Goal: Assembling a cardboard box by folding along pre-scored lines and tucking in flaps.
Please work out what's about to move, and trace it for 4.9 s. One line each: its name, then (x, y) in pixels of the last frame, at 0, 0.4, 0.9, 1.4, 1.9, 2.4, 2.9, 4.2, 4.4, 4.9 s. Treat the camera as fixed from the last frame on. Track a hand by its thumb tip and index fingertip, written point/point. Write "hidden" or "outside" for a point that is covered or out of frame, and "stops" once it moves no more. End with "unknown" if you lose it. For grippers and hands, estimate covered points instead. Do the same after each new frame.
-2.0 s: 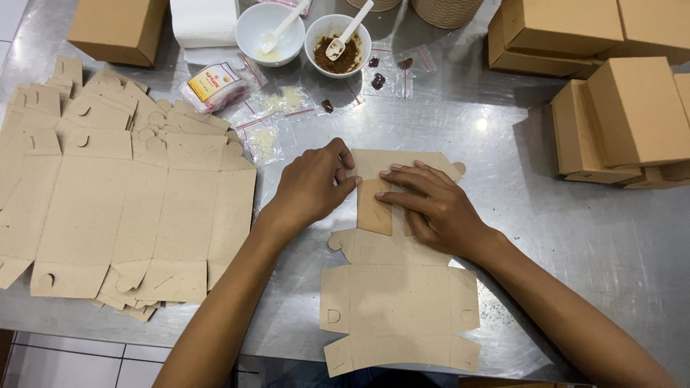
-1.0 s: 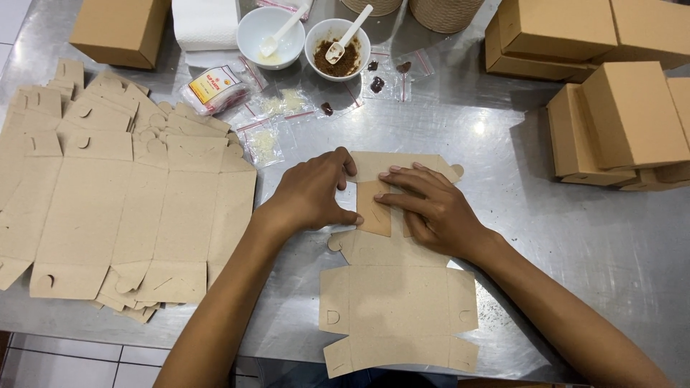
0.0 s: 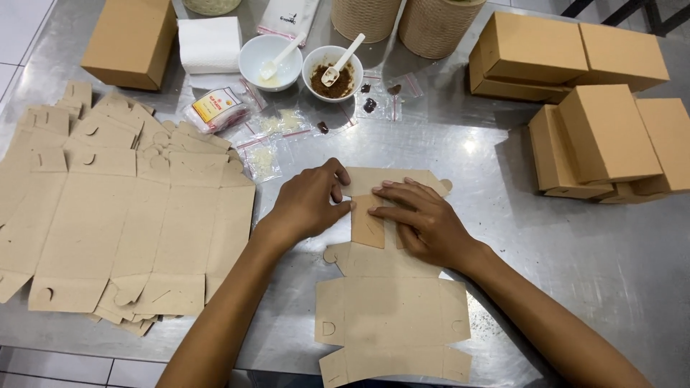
die-cut brown cardboard box blank: (391, 272) (393, 273) (394, 274) (394, 273) (393, 274) (393, 273) (392, 273) (409, 237) (412, 210) (465, 203)
left hand: (345, 207)/(344, 185) (346, 196)/(343, 182) (350, 226)/(346, 186) (350, 231)/(346, 184) (347, 201)/(343, 178) (348, 225)/(345, 185) (347, 232)/(345, 186) (349, 214)/(350, 172) (349, 188)/(360, 158) (360, 156)/(384, 160)
right hand: (397, 214)/(373, 212) (397, 214)/(374, 213) (399, 215)/(374, 213) (398, 215)/(373, 212) (397, 215)/(372, 213) (398, 215)/(375, 212) (399, 215)/(375, 212) (480, 200)/(479, 149) (500, 185)/(526, 128) (558, 203)/(574, 205)

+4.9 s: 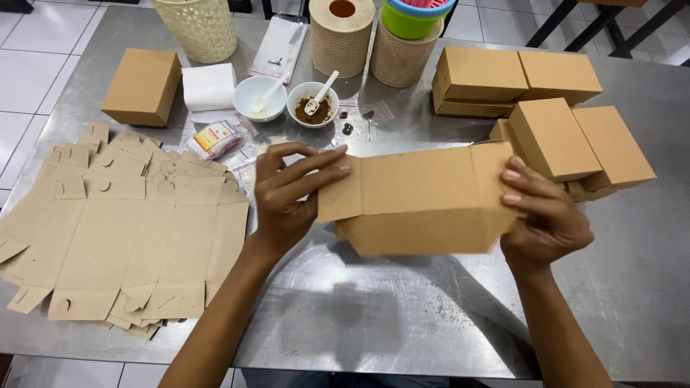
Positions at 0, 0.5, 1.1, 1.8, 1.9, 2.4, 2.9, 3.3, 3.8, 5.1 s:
die-cut brown cardboard box blank: (418, 199) (388, 200) (375, 208) (374, 225) (374, 224) (372, 226) (369, 227) (366, 225) stops
left hand: (330, 166)/(348, 167) (329, 171)/(329, 168) (318, 197)/(331, 203) (338, 242)/(351, 225) (341, 244)/(354, 222) (381, 256)/(388, 234) (386, 255)/(388, 237) stops
right hand: (496, 195)/(508, 196) (459, 185)/(463, 199) (447, 220)/(435, 219) (425, 253)/(396, 219) (413, 256)/(396, 203) (398, 269)/(393, 203) (404, 253)/(405, 207) (421, 173)/(421, 145) (403, 159)/(413, 138) (400, 242)/(401, 183)

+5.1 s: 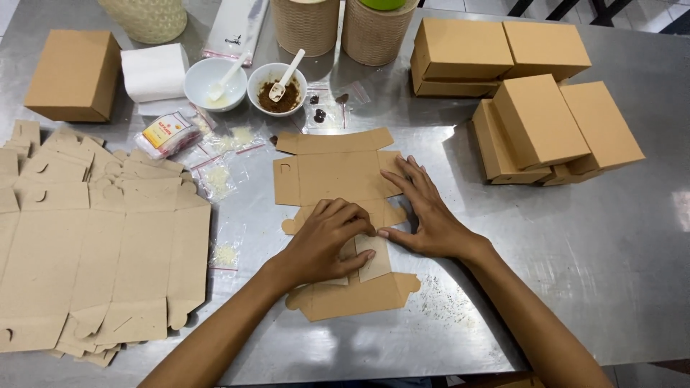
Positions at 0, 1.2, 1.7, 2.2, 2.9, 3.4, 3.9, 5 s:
left hand: (366, 253)/(369, 238) (368, 253)/(371, 232) (294, 221)/(310, 212) (306, 260)/(302, 231) (311, 253)/(301, 228) (312, 250)/(303, 226) (323, 267)/(306, 224) (314, 249)/(305, 225)
right hand: (381, 238)/(380, 174) (378, 233)/(376, 183) (381, 228)/(374, 191) (380, 266)/(374, 191) (381, 232)/(376, 188) (380, 265)/(368, 204) (353, 278)/(333, 260) (355, 279)/(333, 261)

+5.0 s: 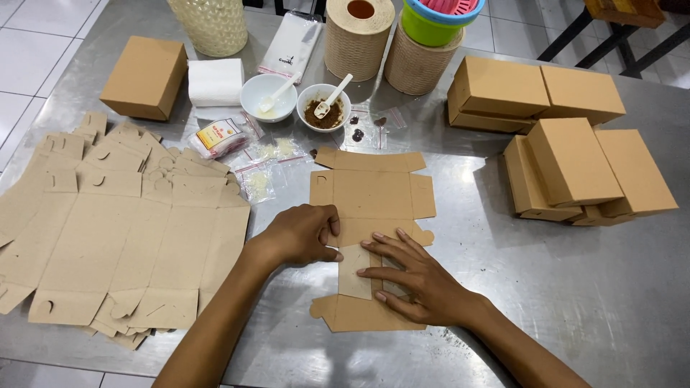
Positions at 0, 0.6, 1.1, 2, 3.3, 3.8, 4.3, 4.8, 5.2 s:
left hand: (339, 261)/(332, 236) (340, 287)/(335, 238) (339, 290)/(338, 239) (338, 267)/(336, 238) (339, 266)/(333, 236) (341, 286)/(335, 237) (339, 280)/(336, 238) (331, 255)/(338, 237) (333, 263)/(345, 256)

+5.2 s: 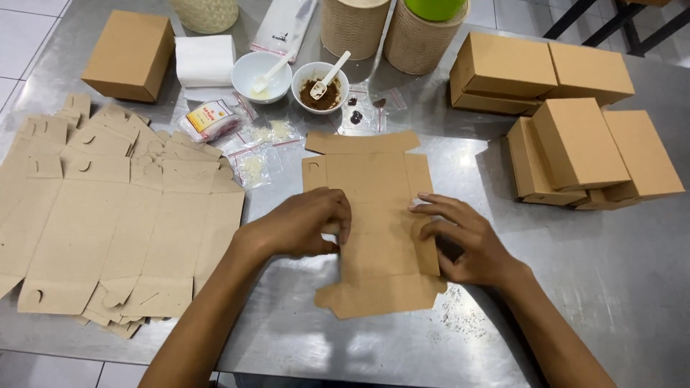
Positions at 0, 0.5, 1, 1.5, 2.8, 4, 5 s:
die-cut brown cardboard box blank: (375, 222) (378, 199) (405, 179) (387, 204) (348, 238) (337, 247) (335, 247)
left hand: (331, 250)/(343, 242) (354, 208)/(348, 196) (372, 195)/(378, 184) (342, 173)/(363, 157) (370, 194)/(356, 151) (398, 276)/(398, 206) (398, 279)/(390, 198)
right hand: (436, 244)/(421, 240) (428, 229)/(433, 214) (446, 206)/(450, 220) (397, 292)/(400, 276) (423, 233)/(413, 234) (407, 277)/(401, 247) (402, 212)/(409, 174)

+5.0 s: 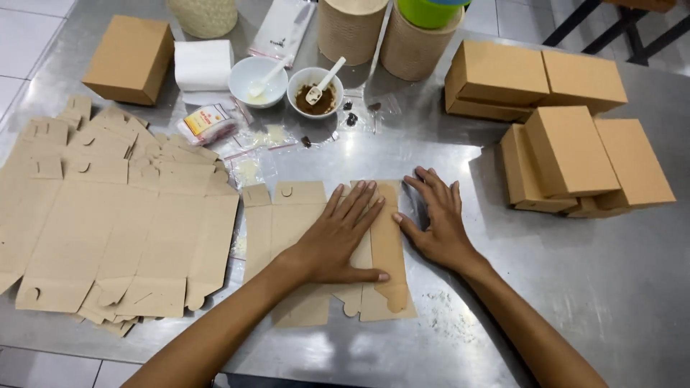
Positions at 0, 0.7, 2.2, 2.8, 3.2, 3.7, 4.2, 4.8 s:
right hand: (395, 216)/(403, 179) (398, 280)/(399, 184) (397, 224)/(401, 181) (395, 272)/(402, 184) (395, 286)/(403, 180) (392, 253)/(403, 180) (393, 217)/(415, 206) (394, 259)/(414, 209)

